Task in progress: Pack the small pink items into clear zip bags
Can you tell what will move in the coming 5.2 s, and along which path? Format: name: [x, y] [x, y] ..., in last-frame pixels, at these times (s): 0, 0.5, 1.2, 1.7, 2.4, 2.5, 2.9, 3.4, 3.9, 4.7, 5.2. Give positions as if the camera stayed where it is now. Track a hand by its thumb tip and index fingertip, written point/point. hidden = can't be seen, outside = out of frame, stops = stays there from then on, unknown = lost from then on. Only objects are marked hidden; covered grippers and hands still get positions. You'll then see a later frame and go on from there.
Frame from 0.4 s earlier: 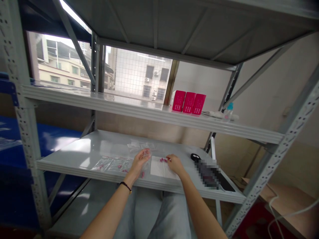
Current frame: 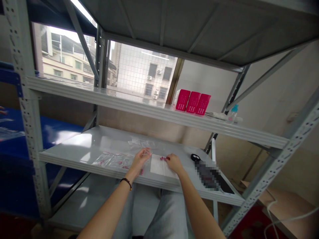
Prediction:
clear zip bag: [146, 157] [147, 158] [147, 157] [146, 157] [146, 157] [146, 158] [148, 156] [152, 154] [149, 153] [146, 158] [145, 158]
small pink item: hidden [167, 159] [162, 171] [162, 171] [162, 172] [162, 173] [162, 161] [157, 143] hidden hidden hidden
left hand: [151, 154]/[151, 151] [152, 155]/[152, 151] [151, 154]/[151, 152] [150, 154]/[151, 152] [151, 154]/[151, 153] [151, 155]/[151, 153] [153, 156]/[153, 150] [158, 157]/[156, 148] [154, 151]/[153, 146] [149, 154]/[150, 152] [148, 153]/[149, 152]
right hand: [167, 158]/[165, 160] [167, 159]/[165, 161] [162, 172]/[160, 175] [162, 172]/[161, 175] [162, 173]/[160, 174] [161, 173]/[160, 174] [163, 163]/[162, 164] [157, 142]/[155, 146] [165, 149]/[161, 148] [166, 160]/[163, 161] [167, 158]/[165, 158]

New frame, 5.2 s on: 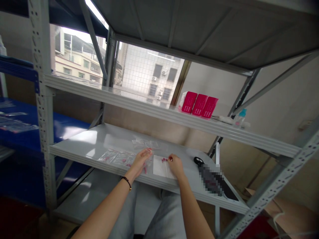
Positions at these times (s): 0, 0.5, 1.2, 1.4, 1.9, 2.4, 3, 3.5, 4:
clear zip bag: [149, 157] [148, 157] [150, 158] [150, 156] [140, 200] outside outside [141, 222] [143, 233]
small pink item: [167, 159] [167, 159] [155, 147] hidden hidden hidden hidden hidden hidden
left hand: [152, 152]/[153, 152] [152, 153]/[153, 152] [153, 152]/[155, 149] [152, 147]/[154, 146] [141, 191]/[150, 195] [143, 234]/[146, 233] outside [140, 212]/[140, 216] [141, 220]/[142, 226]
right hand: [170, 159]/[168, 159] [168, 159]/[165, 161] [157, 146]/[154, 148] [162, 153]/[156, 152] [153, 189]/[148, 182] outside outside unknown

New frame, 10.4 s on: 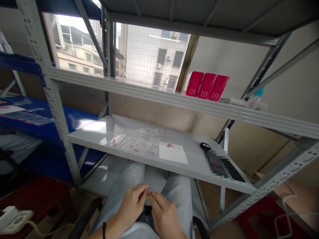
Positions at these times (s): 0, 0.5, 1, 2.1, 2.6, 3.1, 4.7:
clear zip bag: [149, 197] [144, 197] [148, 199] [142, 188] [144, 176] [166, 145] [168, 147]
left hand: [147, 191]/[152, 191] [148, 208]/[155, 188] [149, 218]/[155, 187] [147, 199]/[150, 178] [145, 184]/[150, 168] [169, 137]/[169, 135] [172, 140]/[169, 138]
right hand: [155, 207]/[145, 196] [154, 204]/[146, 199] [155, 203]/[149, 206] [176, 178]/[172, 172] [175, 165]/[172, 161] [176, 146]/[173, 144] [171, 144]/[169, 146]

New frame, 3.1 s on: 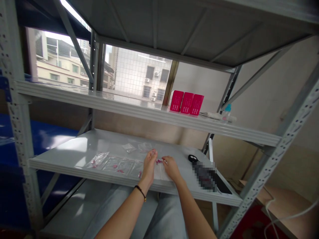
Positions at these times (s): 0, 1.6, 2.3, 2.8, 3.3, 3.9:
small pink item: hidden hidden [158, 162] [153, 155] hidden hidden
left hand: [156, 152]/[156, 150] [160, 156]/[157, 153] [153, 152]/[154, 154] [162, 158]/[158, 153] [154, 153]/[152, 152] [155, 154]/[153, 153]
right hand: [164, 161]/[161, 160] [159, 160]/[158, 161] [159, 160]/[157, 162] [158, 153]/[157, 155] [160, 160]/[157, 160] [156, 161]/[154, 162]

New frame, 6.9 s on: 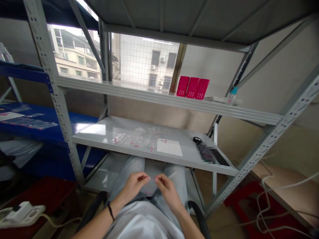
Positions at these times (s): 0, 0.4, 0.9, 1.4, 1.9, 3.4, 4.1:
clear zip bag: [151, 187] [150, 184] [136, 149] [130, 143] [124, 137] stops
clear zip bag: [141, 130] [141, 130] [141, 130] [139, 130] [152, 140] [143, 186] [144, 189]
left hand: [150, 177]/[149, 183] [151, 177]/[151, 182] [135, 139]/[136, 142] [137, 132]/[135, 130] [150, 139]/[150, 141] [149, 199]/[152, 181] unknown
right hand: [156, 179]/[156, 183] [152, 179]/[152, 182] [173, 165]/[175, 172] [171, 168]/[173, 174] [170, 170]/[169, 171] [151, 195]/[144, 191] [150, 195]/[147, 193]

